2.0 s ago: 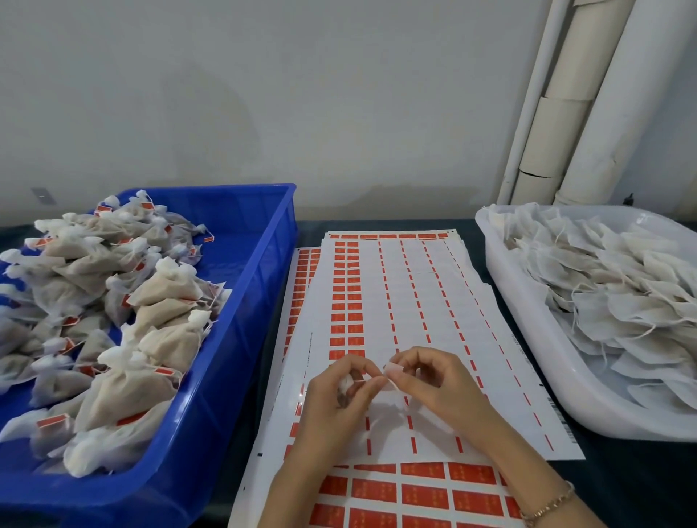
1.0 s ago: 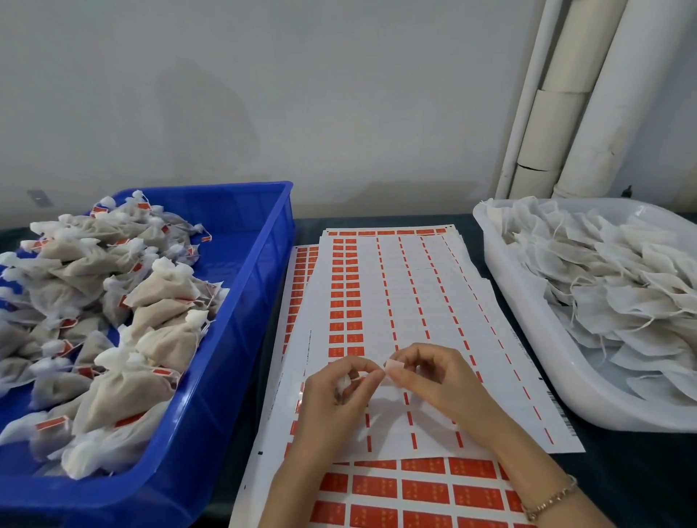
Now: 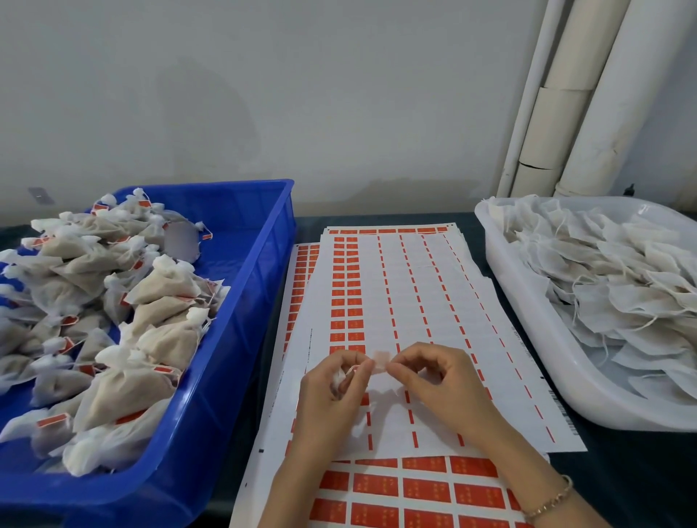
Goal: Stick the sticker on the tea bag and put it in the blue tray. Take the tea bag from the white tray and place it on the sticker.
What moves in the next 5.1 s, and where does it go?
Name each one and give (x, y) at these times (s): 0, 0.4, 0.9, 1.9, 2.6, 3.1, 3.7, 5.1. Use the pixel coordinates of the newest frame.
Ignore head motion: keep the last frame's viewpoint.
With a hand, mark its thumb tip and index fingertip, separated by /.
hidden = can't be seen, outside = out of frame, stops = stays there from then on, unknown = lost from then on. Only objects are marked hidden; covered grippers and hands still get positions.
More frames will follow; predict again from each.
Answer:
white drawstring tea bag: (343, 383) (340, 384) (340, 386) (337, 386) (341, 385) (346, 386) (359, 370) (214, 284)
small red sticker: (381, 360) (388, 361) (381, 374) (376, 375) (379, 373) (381, 372) (412, 348) hidden
left hand: (374, 361)/(372, 359) (373, 361)/(376, 357) (371, 362)/(381, 370) (369, 361)/(377, 368) (373, 364)/(380, 363) (378, 370)/(381, 360) (374, 362)/(359, 338) (191, 251)/(198, 236)
right hand: (385, 366)/(387, 367) (390, 363)/(391, 363) (387, 368)/(384, 363) (387, 378)/(375, 366) (375, 393)/(369, 376) (381, 377)/(381, 368) (412, 350)/(410, 335) (230, 270)/(211, 261)

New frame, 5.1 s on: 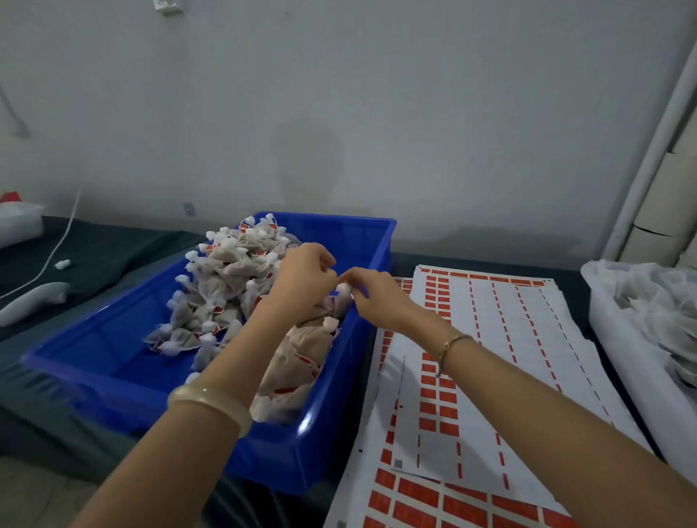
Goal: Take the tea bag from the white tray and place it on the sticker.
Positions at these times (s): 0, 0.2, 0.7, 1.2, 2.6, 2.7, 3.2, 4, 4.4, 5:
white drawstring tea bag: hidden hidden hidden (680, 330) (465, 376) (471, 372) (480, 399) (474, 403) (476, 404) (473, 409)
left hand: (328, 272)/(333, 262) (368, 259)/(373, 250) (646, 346)/(659, 342) (637, 329)/(636, 339) (451, 354)/(459, 358) (446, 348)/(466, 361) (480, 368)/(483, 364) (471, 361)/(476, 363) (475, 369)/(477, 367) (481, 364)/(480, 373)
right hand: (351, 292)/(337, 282) (380, 293)/(372, 274) (691, 361)/(677, 352) (655, 353)/(661, 369) (460, 394)/(466, 372) (483, 379)/(482, 370) (489, 373)/(494, 361) (530, 366)/(527, 362) (491, 376)/(494, 368) (496, 380)/(497, 368)

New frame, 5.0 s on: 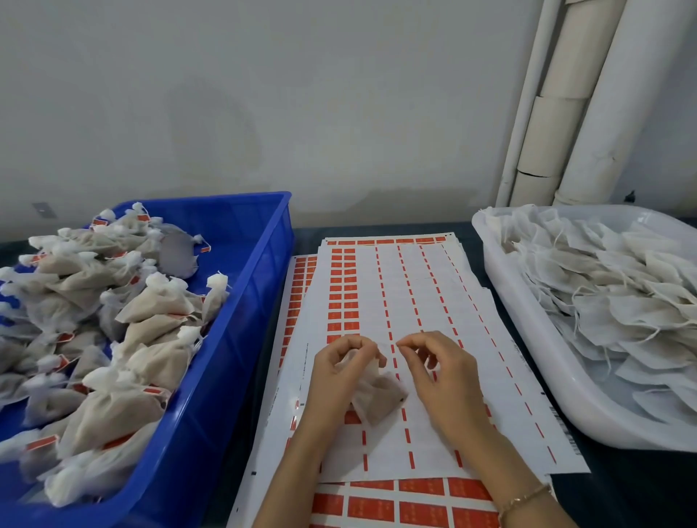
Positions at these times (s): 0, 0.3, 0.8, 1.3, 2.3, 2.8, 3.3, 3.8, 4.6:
white drawstring tea bag: (376, 390) (375, 391) (379, 392) (380, 386) (350, 335) (374, 346) (382, 359) (378, 366) (382, 375)
left hand: (378, 340)/(380, 348) (385, 349)/(388, 349) (382, 346)/(386, 350) (390, 338)/(402, 341) (359, 328)/(365, 311) (391, 360)/(393, 338) (379, 345)/(389, 345) (372, 341)/(379, 344) (385, 349)/(392, 346)
right hand: (397, 352)/(396, 340) (387, 355)/(385, 349) (407, 346)/(407, 340) (433, 327)/(431, 330) (389, 363)/(391, 367) (379, 365)/(377, 369) (384, 356)/(384, 337) (396, 357)/(399, 355) (391, 367)/(391, 347)

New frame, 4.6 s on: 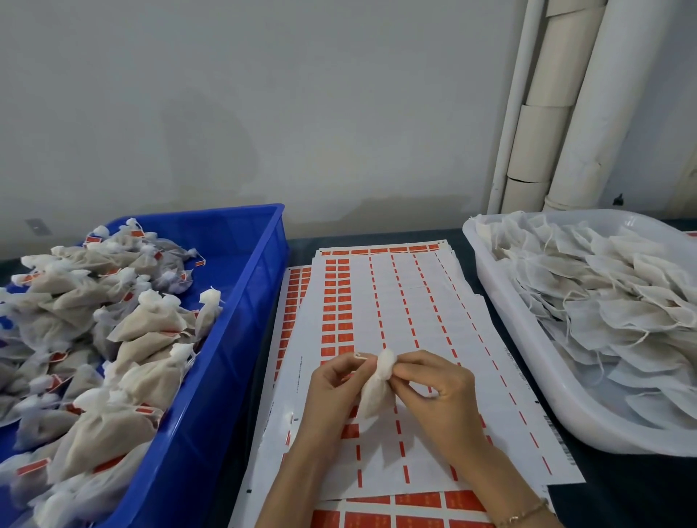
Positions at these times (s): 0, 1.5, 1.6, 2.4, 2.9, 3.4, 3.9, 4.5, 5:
white drawstring tea bag: (376, 386) (369, 382) (369, 383) (297, 404) (289, 394) (310, 390) (329, 387) (328, 386) hidden
small red sticker: (351, 431) (351, 431) (351, 431) (351, 431) (351, 431) (351, 431) (351, 431) (349, 428) (348, 413)
left hand: (378, 361)/(385, 357) (374, 358)/(378, 351) (369, 359)/(373, 349) (324, 397)/(321, 403) (328, 408)/(341, 392) (363, 423)/(356, 383) (363, 426)/(361, 392) (362, 418)/(360, 401) (359, 405)/(359, 404)
right hand: (385, 378)/(384, 358) (406, 360)/(412, 358) (407, 360)/(414, 357) (362, 392)/(362, 392) (357, 449)/(351, 385) (361, 436)/(351, 390) (364, 427)/(353, 387) (364, 430)/(353, 391) (365, 432)/(353, 393)

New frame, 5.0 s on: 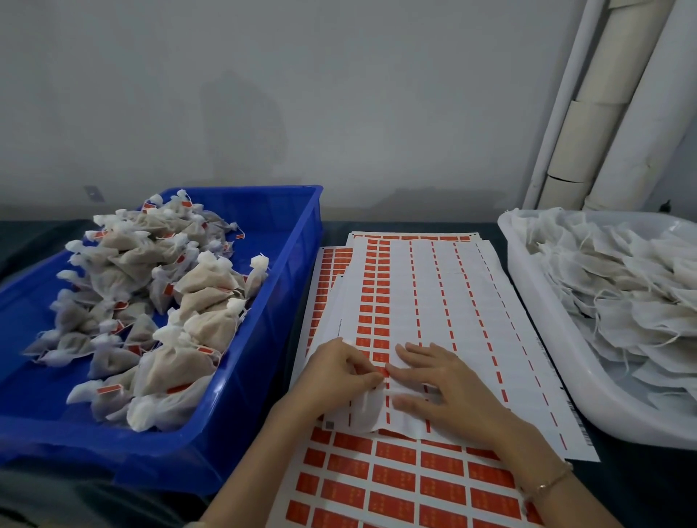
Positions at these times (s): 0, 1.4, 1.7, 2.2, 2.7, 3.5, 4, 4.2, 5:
white drawstring tea bag: hidden (374, 352) (372, 352) (371, 351) (372, 353) (383, 373) (381, 371) (379, 372) (370, 364)
small red sticker: (381, 372) (434, 328) (452, 333) (430, 348) (431, 344) (430, 336) (426, 335) (421, 337) (417, 350)
left hand: (386, 373)/(386, 373) (384, 338)/(385, 299) (385, 340)/(387, 308) (400, 347)/(385, 311) (397, 353)/(394, 337) (423, 370)/(426, 365) (418, 363)/(419, 359) (418, 362)/(419, 357) (409, 356)/(404, 355)
right hand: (391, 395)/(380, 363) (429, 332)/(429, 327) (447, 337)/(429, 324) (422, 346)/(407, 357) (425, 345)/(404, 358) (427, 340)/(429, 337) (433, 333)/(426, 323) (425, 338)/(433, 301) (417, 352)/(412, 337)

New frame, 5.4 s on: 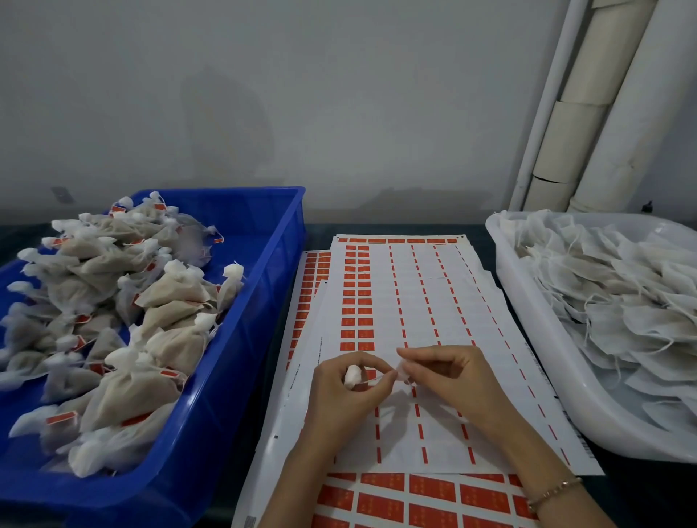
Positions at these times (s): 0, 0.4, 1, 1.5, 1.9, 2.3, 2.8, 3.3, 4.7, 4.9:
white drawstring tea bag: (353, 379) (354, 379) (350, 378) (352, 379) (353, 380) (349, 379) (347, 378) (350, 381) (311, 355) (239, 279)
left hand: (393, 370)/(388, 366) (392, 367)/(390, 365) (385, 360)/(386, 360) (390, 361)/(390, 362) (390, 363)/(393, 362) (381, 353)/(384, 364) (377, 349)/(379, 357) (383, 355)/(384, 358) (316, 346)/(317, 332) (236, 263)/(242, 252)
right hand: (403, 365)/(399, 347) (401, 366)/(393, 348) (402, 366)/(400, 342) (407, 356)/(401, 339) (404, 360)/(402, 356) (405, 369)/(398, 355) (397, 377)/(389, 359) (404, 356)/(403, 344) (311, 338)/(307, 328) (241, 258)/(241, 252)

